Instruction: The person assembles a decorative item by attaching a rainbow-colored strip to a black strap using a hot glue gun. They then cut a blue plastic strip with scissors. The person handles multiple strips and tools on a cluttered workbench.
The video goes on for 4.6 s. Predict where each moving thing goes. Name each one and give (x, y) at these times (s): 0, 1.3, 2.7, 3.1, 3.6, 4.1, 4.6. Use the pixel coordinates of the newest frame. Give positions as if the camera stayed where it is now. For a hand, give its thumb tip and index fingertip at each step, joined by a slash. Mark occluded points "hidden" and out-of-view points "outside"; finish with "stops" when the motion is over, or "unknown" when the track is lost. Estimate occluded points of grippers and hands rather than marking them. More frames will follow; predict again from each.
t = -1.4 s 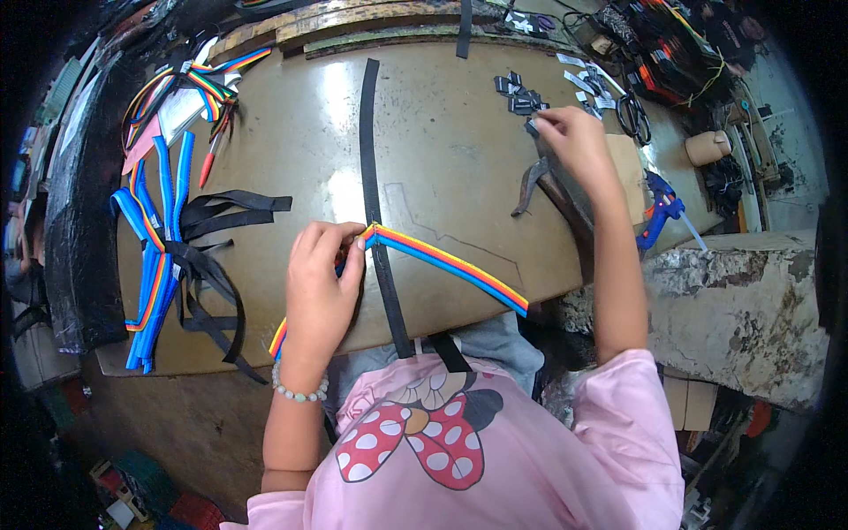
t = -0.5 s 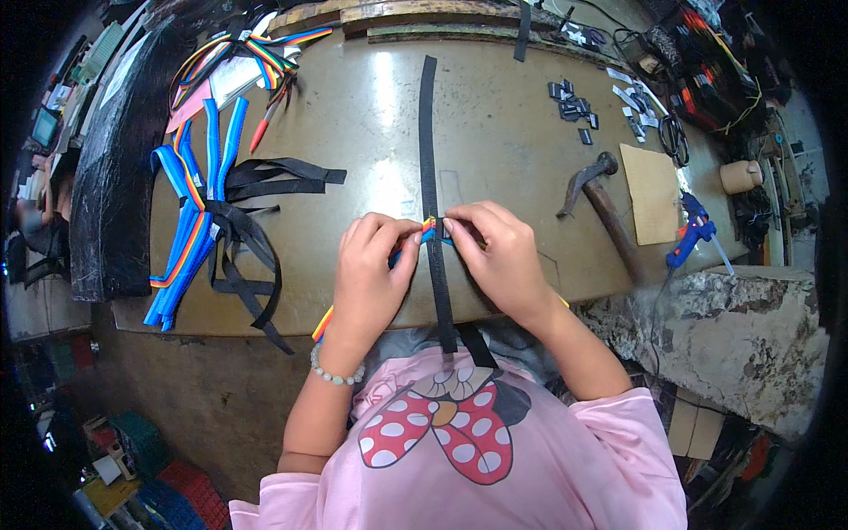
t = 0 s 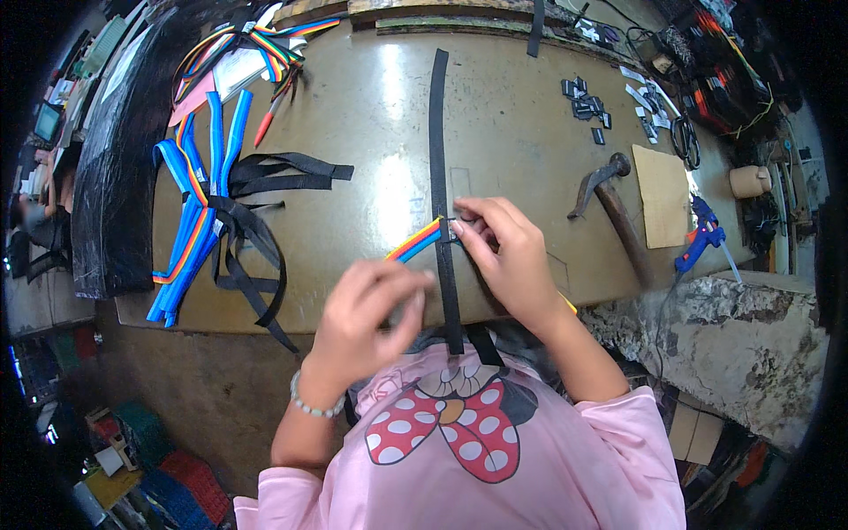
rainbow-striped V-shaped strap: (439, 229) (419, 235) (458, 240) (458, 241) (442, 231) (414, 243) (435, 254)
claw hammer with wooden handle: (613, 208) (613, 208) (613, 208) (613, 208) (622, 214) (489, 257) (580, 180)
left hand: (416, 303)/(424, 279) (435, 237)/(420, 226) (436, 239)/(439, 214) (437, 238)/(437, 213) (405, 255)/(401, 213) (403, 256)/(403, 240) (421, 270)/(409, 254)
right hand: (461, 231)/(461, 215) (454, 243)/(454, 231) (488, 250)/(465, 229) (486, 249)/(462, 230) (627, 233)/(632, 230) (492, 280)/(520, 275) (573, 210)/(583, 187)

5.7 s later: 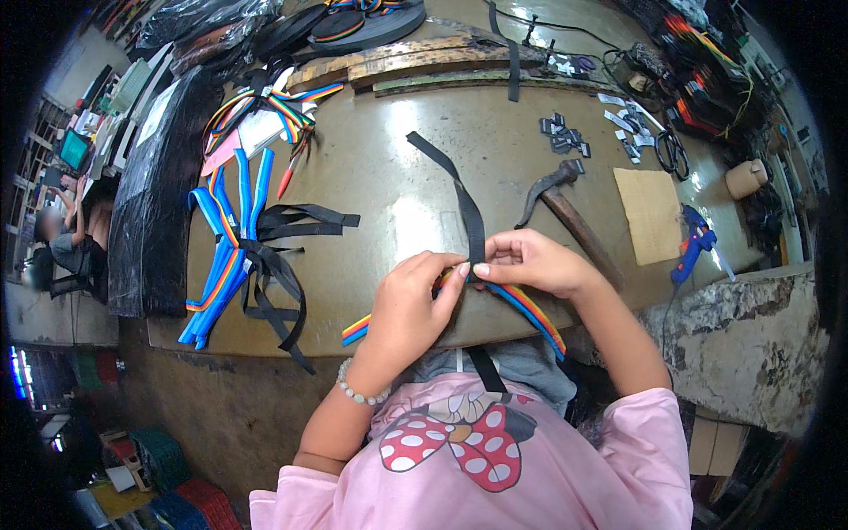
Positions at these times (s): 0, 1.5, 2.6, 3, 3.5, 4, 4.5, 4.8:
rainbow-striped V-shaped strap: (476, 277) (456, 264) (459, 253) stops
black webbing strap: (472, 219) (454, 273) (465, 284) stops
blue hot glue gun: (697, 238) (697, 238) (550, 236) (525, 226) (585, 223) (694, 234) stops
grey printed fabric label: hidden hidden hidden hidden hidden hidden (631, 152) (610, 136)
left hand: (461, 276)/(457, 256) (434, 273)/(445, 256) (438, 275)/(442, 261) (439, 275)/(443, 262) (438, 275)/(443, 261) (423, 273)/(431, 261) (421, 274)/(429, 263) (431, 276)/(438, 265)
right hand: (476, 271)/(467, 269) (460, 329)/(453, 314) (561, 250)/(578, 215) (516, 246)/(534, 217) (603, 241)/(607, 219) (658, 183)/(662, 187) (628, 156)/(635, 158) (624, 164)/(613, 164)

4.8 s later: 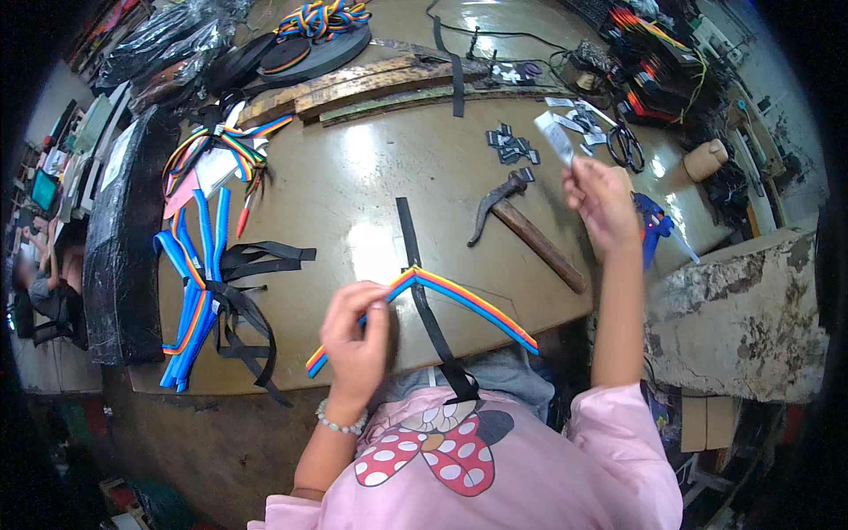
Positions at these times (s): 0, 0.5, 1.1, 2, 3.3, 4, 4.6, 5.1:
rainbow-striped V-shaped strap: (415, 274) (415, 274) (415, 274) (415, 274) (416, 280) (426, 277) stops
black webbing strap: (424, 305) (424, 305) (424, 305) (424, 305) (424, 305) (446, 283) (436, 282) (413, 223)
grey printed fabric label: (558, 140) (440, 297) (437, 291) (430, 327) (414, 275) (410, 277) stops
grey printed fabric label: (549, 127) (411, 285) (357, 344) (379, 347) hidden hidden hidden hidden
left hand: (388, 302)/(394, 290) (426, 282)/(422, 267) (355, 319)/(371, 302) (424, 332)/(419, 321) (409, 294)/(403, 280) (409, 292)/(405, 279) (413, 283)/(407, 273) (415, 288)/(417, 266)
right hand: (574, 166)/(563, 168) (446, 303)/(432, 288) (462, 301)/(464, 286) (438, 327)/(430, 322) (423, 278)/(436, 265) (440, 259)/(423, 251) (434, 253)/(427, 247) (518, 220)/(530, 197)

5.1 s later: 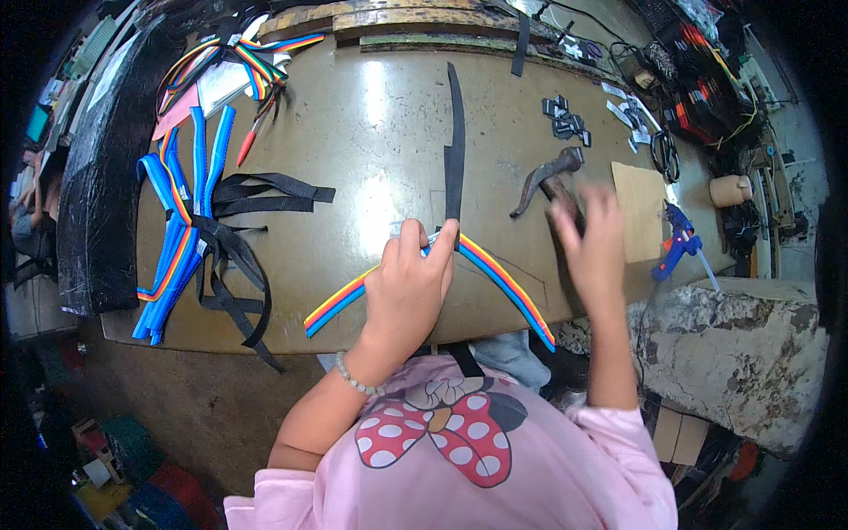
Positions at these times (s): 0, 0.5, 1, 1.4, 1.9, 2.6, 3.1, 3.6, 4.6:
rainbow-striped V-shaped strap: (457, 240) (452, 238) (467, 239) outside (228, 36) (228, 36) hidden hidden hidden
black webbing strap: (454, 179) (452, 182) (463, 172) outside hidden hidden hidden hidden hidden
claw hammer with wooden handle: (562, 203) (543, 231) (589, 226) (588, 231) (574, 227) stops
blue hot glue gun: (680, 241) (680, 241) (680, 241) (680, 241) (680, 241) (680, 241) (680, 241) (680, 241) (476, 210)
grey printed fabric label: (435, 237) (436, 240) (456, 243) outside hidden hidden hidden hidden hidden
black webbing strap: (523, 34) (523, 34) (523, 34) (523, 34) (521, 23) (450, 203) (407, 209) (410, 202) (417, 202)
left hand: (442, 251)/(450, 227) (410, 237)/(416, 222) (438, 269)/(422, 255) (196, 20)/(193, 5) (518, 65)/(492, 60) (451, 311)/(437, 316) (415, 332)/(414, 316) (416, 347)/(421, 323) (423, 356)/(425, 333)
right hand: (561, 200)/(578, 180) (518, 264)/(526, 252) (598, 229)/(606, 229) (589, 241)/(602, 238) (583, 235)/(605, 222) (475, 277)/(442, 281) (398, 108)/(407, 98) (660, 249)/(673, 254) (486, 227)/(499, 180)

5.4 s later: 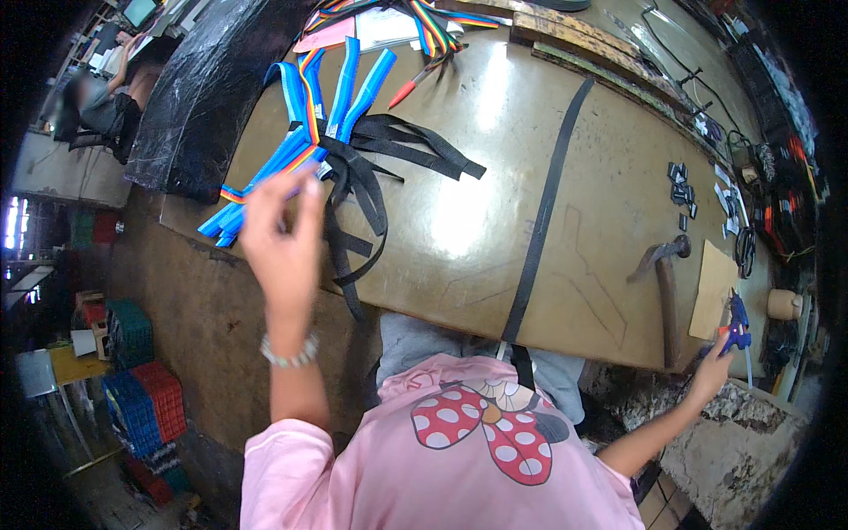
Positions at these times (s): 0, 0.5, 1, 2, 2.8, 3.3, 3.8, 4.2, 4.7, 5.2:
blue hot glue gun: (735, 325) (737, 327) (737, 327) (737, 327) (738, 323) (610, 221) (605, 275) (735, 337) stops
rainbow-striped V-shaped strap: (314, 143) (308, 144) (709, 319) (538, 223) (541, 223) (543, 223) (543, 222) (549, 243) (561, 246) (561, 246)
small black label: (682, 221) (682, 221) (682, 221) (682, 221) (682, 221) (682, 221) (682, 221) (682, 221) (676, 221) (556, 286)
left hand: (321, 190)/(314, 173) (292, 152)/(282, 144) (652, 321)/(647, 240) (511, 228)/(521, 216) (515, 226)/(522, 210) (518, 226)/(524, 194) (515, 226)/(523, 197) (520, 248)/(526, 223) (492, 289)/(496, 277) (550, 276)/(549, 260)
right hand: (725, 330)/(725, 348) (711, 333)/(706, 330) (664, 324)/(723, 218) (546, 232)/(554, 231) (734, 313)/(737, 318) (608, 237)/(627, 222) (597, 296)/(618, 262) (726, 335)/(720, 351) (673, 221)/(684, 220) (574, 296)/(565, 286)

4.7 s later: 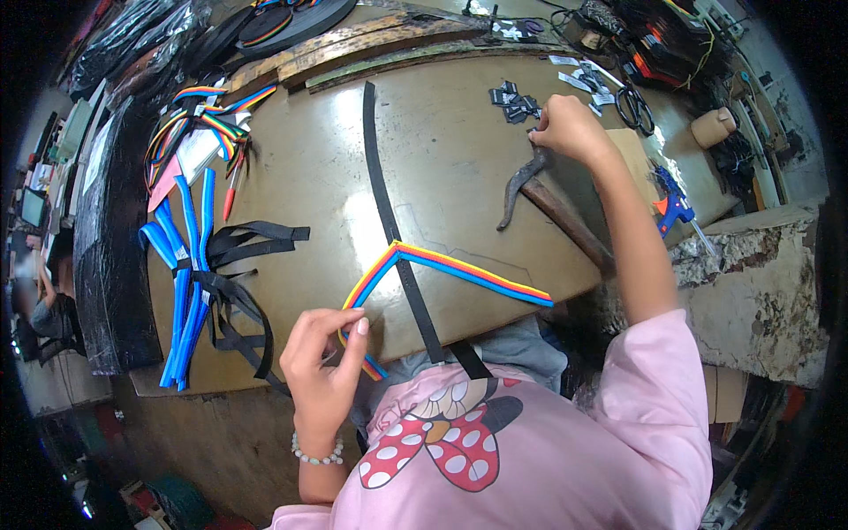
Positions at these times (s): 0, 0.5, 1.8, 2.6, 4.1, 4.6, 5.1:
claw hammer with wooden handle: (556, 211) (556, 211) (556, 211) (556, 211) (556, 211) (548, 198) (460, 262)
grey printed fabric label: hidden (353, 318) hidden (379, 280) hidden hidden hidden
small black label: (534, 136) (400, 292) (385, 258) (389, 262) (392, 260) stops
left hand: (360, 322)/(355, 312) (396, 284)/(392, 269) (392, 261)/(383, 251) (394, 265)/(391, 253) (385, 267)/(387, 251) (375, 285)/(372, 276) (381, 285)/(373, 276)
right hand: (535, 138)/(548, 128) (421, 291)/(412, 286) (438, 284)/(434, 267) (428, 268)/(407, 258) (436, 279)/(403, 253) (542, 201)/(541, 222) (462, 272)/(487, 277)

